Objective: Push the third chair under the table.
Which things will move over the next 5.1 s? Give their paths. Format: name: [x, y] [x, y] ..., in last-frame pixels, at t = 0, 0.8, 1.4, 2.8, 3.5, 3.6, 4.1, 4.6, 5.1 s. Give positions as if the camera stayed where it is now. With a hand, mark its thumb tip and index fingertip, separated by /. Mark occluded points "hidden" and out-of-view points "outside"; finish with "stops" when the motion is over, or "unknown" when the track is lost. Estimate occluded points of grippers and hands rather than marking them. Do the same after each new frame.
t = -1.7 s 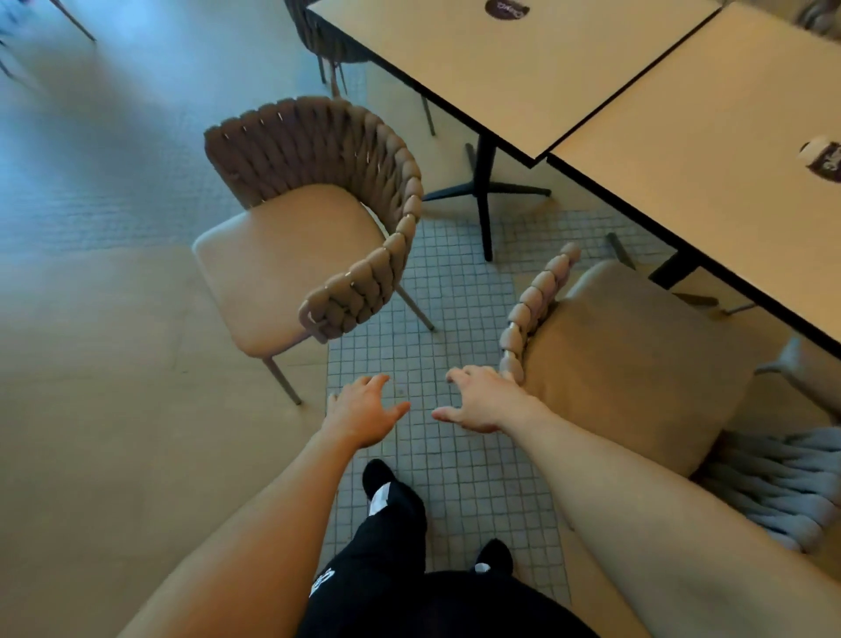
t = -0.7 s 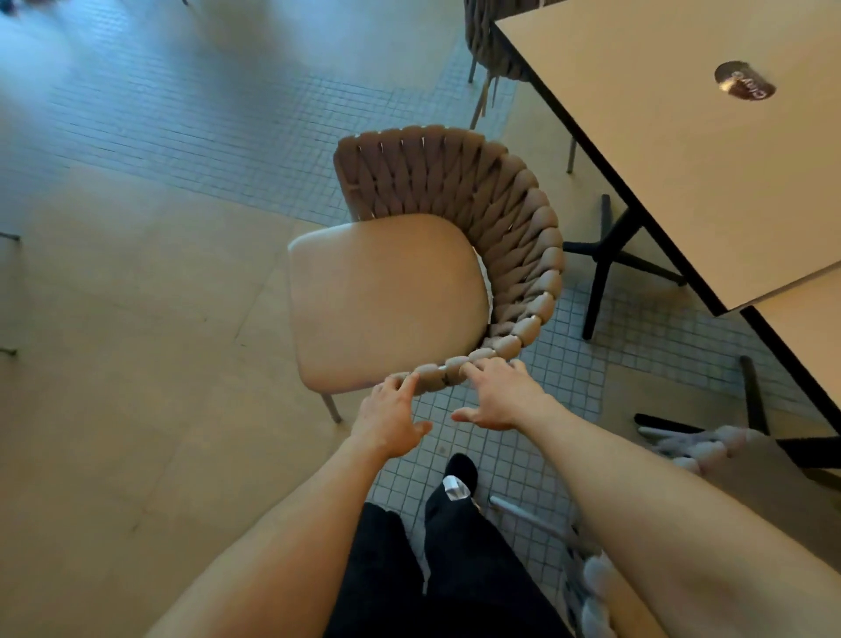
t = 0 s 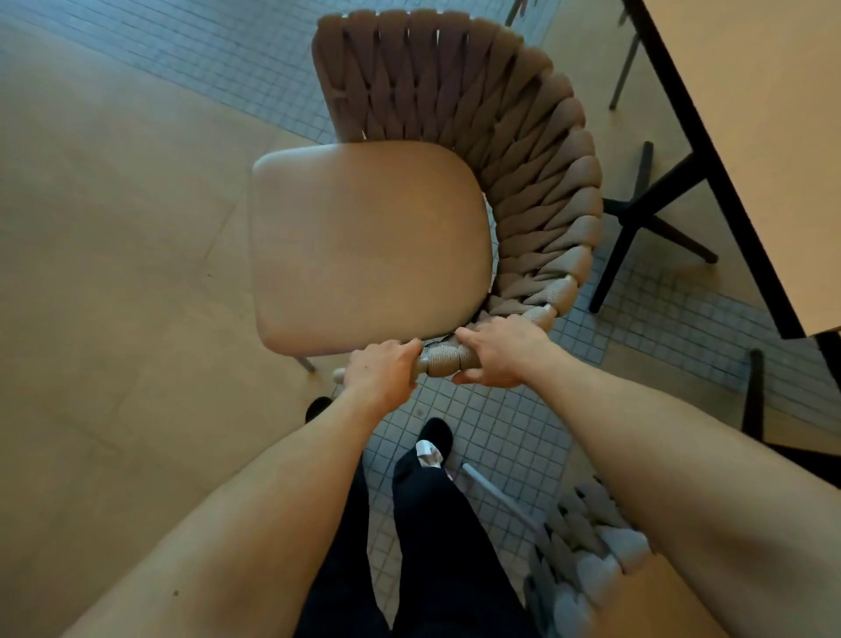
woven-back chair with beige seat: [407, 224] [411, 207] [409, 209] [410, 210] [411, 212] [417, 216] stops
left hand: [414, 372]/[413, 353] [281, 326]/[303, 310] [419, 384]/[410, 346] [411, 369]/[405, 327] [354, 338]/[385, 314] [326, 332]/[361, 306] [343, 347]/[352, 314] [405, 339]/[423, 328] [355, 336]/[384, 325]
right hand: [451, 377]/[468, 345] [325, 345]/[358, 335] [433, 378]/[460, 345] [441, 358]/[451, 318] [376, 353]/[417, 332] [347, 347]/[390, 331] [384, 362]/[398, 327] [443, 359]/[475, 327] [382, 361]/[422, 347]

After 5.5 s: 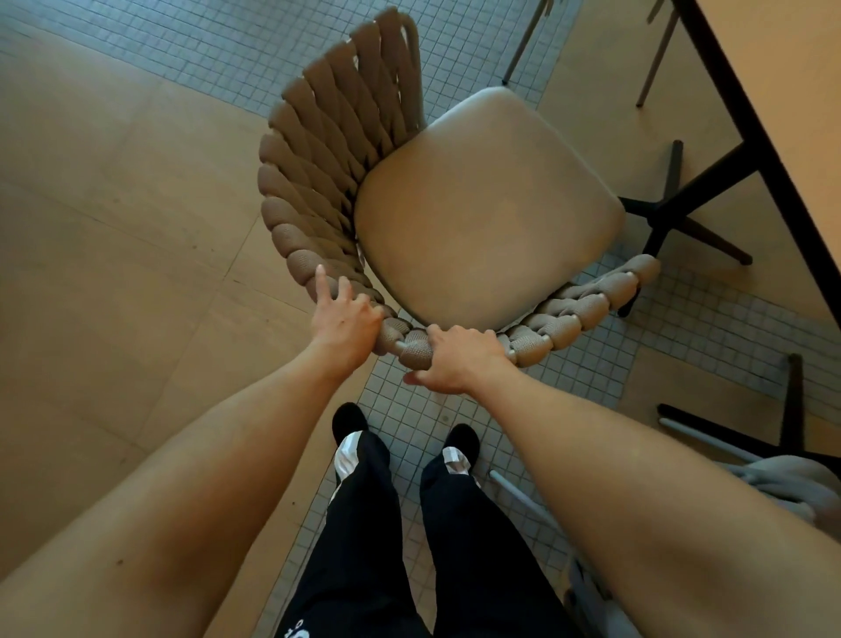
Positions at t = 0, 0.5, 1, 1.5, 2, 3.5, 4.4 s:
left hand: [369, 340]/[374, 312] [446, 365]/[458, 348] [417, 355]/[438, 346] [388, 374]/[406, 335] [403, 317]/[395, 306] [326, 263]/[357, 236] [304, 184]/[327, 193]
right hand: [404, 373]/[434, 343] [500, 378]/[531, 342] [458, 383]/[504, 360] [420, 377]/[462, 354] [429, 333]/[461, 323] [317, 258]/[377, 294] [293, 225]/[336, 254]

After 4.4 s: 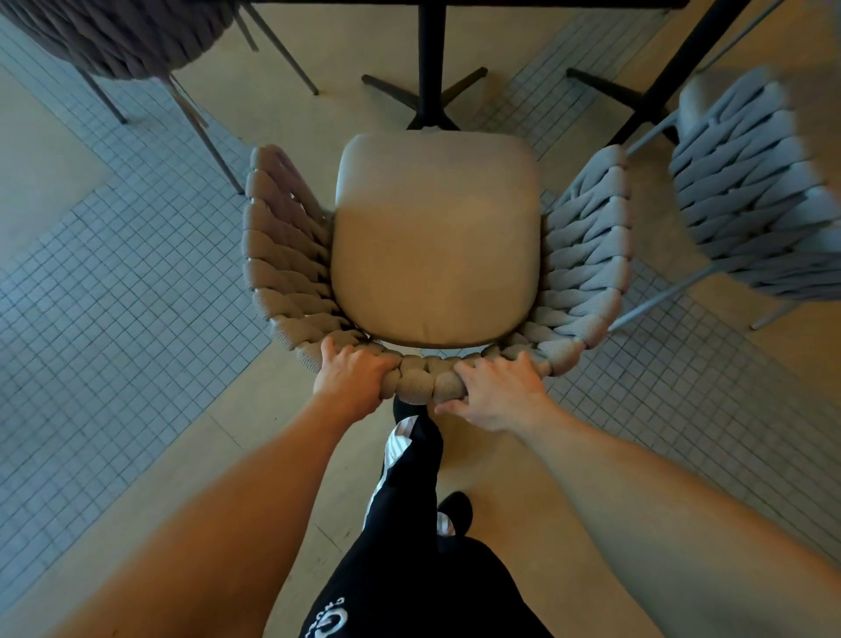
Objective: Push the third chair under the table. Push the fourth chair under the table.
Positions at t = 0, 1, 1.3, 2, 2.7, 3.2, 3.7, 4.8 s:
woven-back chair with beige seat: [434, 257] [440, 206] [441, 203] [466, 186] stops
left hand: [381, 384]/[395, 366] [427, 332]/[415, 294] [412, 285]/[400, 288] [283, 333]/[261, 320] [45, 291]/[35, 278] outside outside outside
right hand: [434, 405]/[461, 376] [443, 323]/[472, 304] [430, 308]/[457, 288] [335, 344]/[352, 300] [91, 283]/[136, 240] [14, 202]/[64, 172] outside/[34, 81] outside

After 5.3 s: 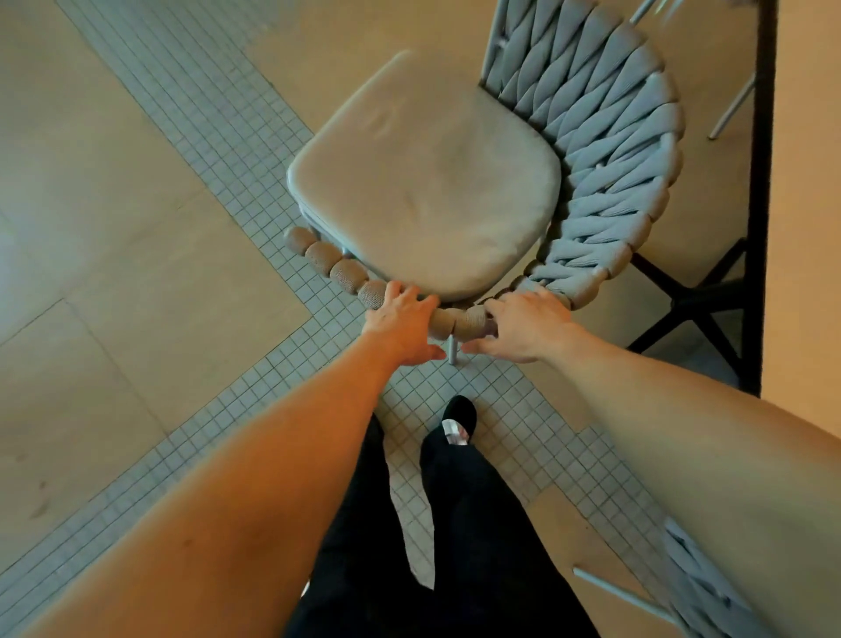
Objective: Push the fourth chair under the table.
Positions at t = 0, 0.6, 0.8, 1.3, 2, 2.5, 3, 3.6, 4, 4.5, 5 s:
woven-back chair with beige seat: [460, 178] [472, 178] [481, 176] [482, 176] [473, 186] [474, 189] [475, 190] [454, 181] [438, 174] [436, 177] [447, 183]
left hand: [447, 355]/[432, 305] [370, 305]/[387, 277] [368, 301]/[383, 269] [465, 348]/[452, 309] [375, 291]/[408, 285] [400, 340]/[409, 303] [478, 326]/[489, 309] [377, 296]/[394, 291] [380, 324]/[387, 284] [441, 316]/[451, 305] [373, 311]/[407, 297]
right hand: [460, 345]/[488, 321] [392, 316]/[436, 314] [394, 313]/[431, 307] [481, 336]/[502, 308] [389, 318]/[439, 309] [428, 339]/[448, 311] [512, 347]/[534, 316] [391, 328]/[430, 314] [417, 340]/[435, 309] [493, 331]/[520, 302] [404, 343]/[448, 327]

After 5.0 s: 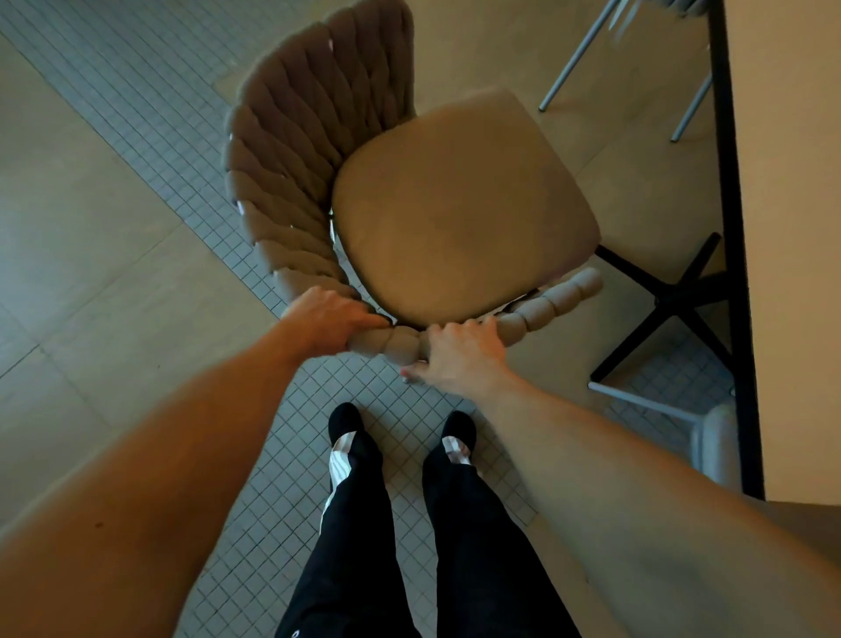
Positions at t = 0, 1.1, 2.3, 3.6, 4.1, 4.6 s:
woven-back chair with beige seat: [427, 204] [431, 218] [428, 242] [425, 226] stops
left hand: [363, 337]/[397, 320] [421, 364]/[432, 345] [394, 372]/[387, 349] [122, 242]/[141, 207] [163, 157]/[191, 135] [197, 109]/[233, 105]
right hand: [397, 368]/[440, 346] [430, 371]/[470, 354] [381, 363]/[427, 369] [154, 258]/[223, 226] [197, 183]/[267, 188] [212, 147]/[264, 168]

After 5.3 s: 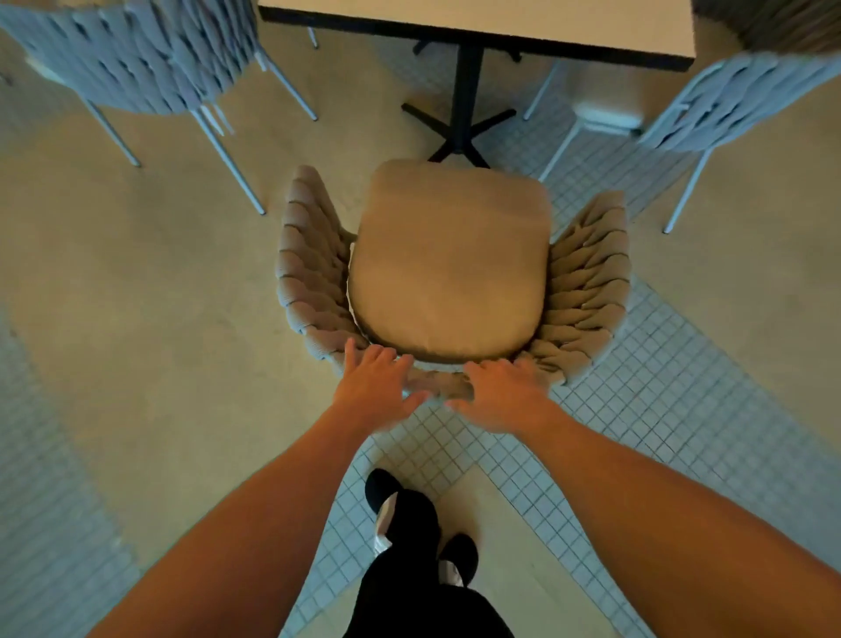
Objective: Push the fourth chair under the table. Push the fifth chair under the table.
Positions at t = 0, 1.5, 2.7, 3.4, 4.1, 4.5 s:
woven-back chair with beige seat: [449, 276] [459, 224] [473, 197] stops
left hand: [428, 389]/[413, 360] [452, 312]/[435, 292] [408, 254]/[386, 246] [232, 232]/[212, 217] [76, 185]/[71, 178] [55, 113]/[52, 109]
right hand: [445, 398]/[467, 379] [462, 308]/[479, 295] [429, 264]/[445, 245] [251, 232]/[280, 210] [118, 167]/[146, 152] [107, 101]/[134, 94]

